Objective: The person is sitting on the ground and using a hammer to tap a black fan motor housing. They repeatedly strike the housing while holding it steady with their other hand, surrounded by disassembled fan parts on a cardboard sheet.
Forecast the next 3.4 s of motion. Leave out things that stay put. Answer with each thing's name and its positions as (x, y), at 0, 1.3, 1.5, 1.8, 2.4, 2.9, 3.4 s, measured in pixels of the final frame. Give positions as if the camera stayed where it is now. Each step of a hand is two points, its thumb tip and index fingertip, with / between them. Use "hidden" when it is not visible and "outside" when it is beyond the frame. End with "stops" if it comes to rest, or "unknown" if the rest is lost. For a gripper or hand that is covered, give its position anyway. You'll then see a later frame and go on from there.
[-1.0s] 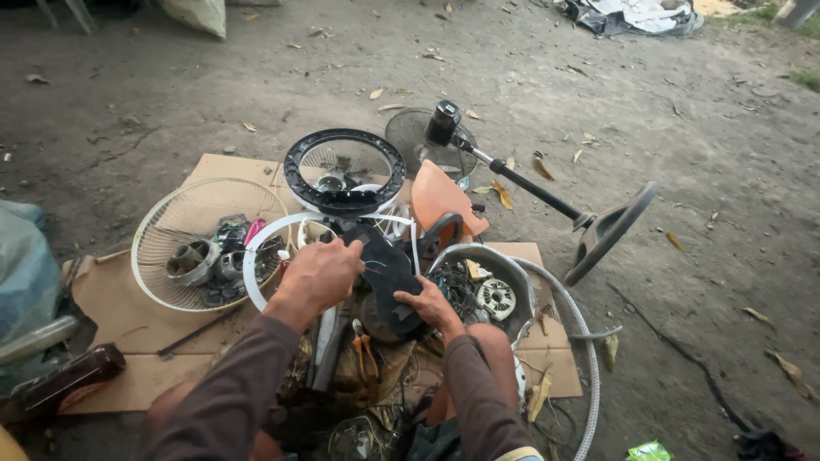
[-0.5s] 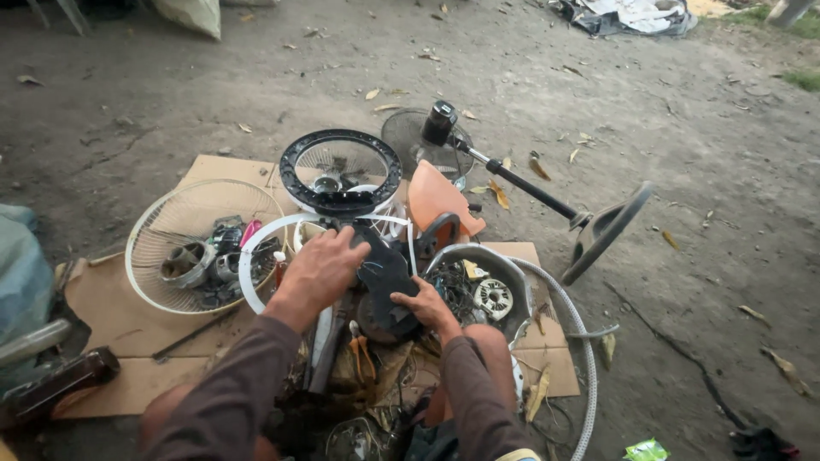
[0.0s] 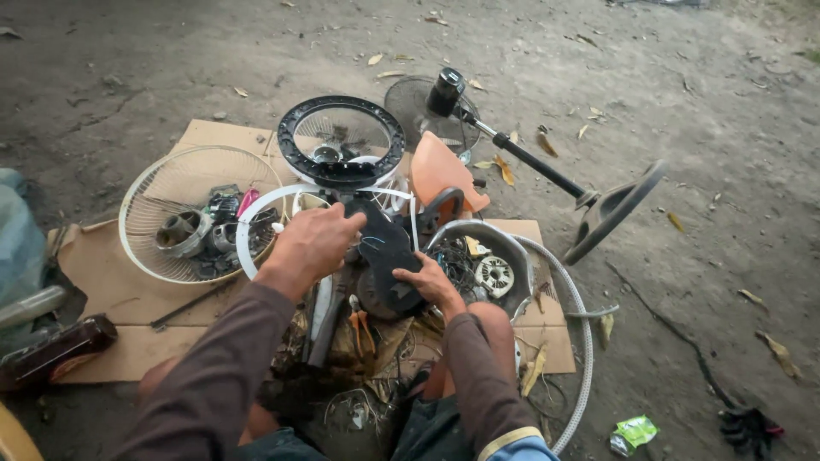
left hand: (332, 246)/(350, 225) (323, 246)/(328, 237) (335, 238)/(342, 235) (334, 246)/(337, 248) (346, 236)/(343, 238) (341, 231)/(342, 235) (346, 237)/(346, 239)

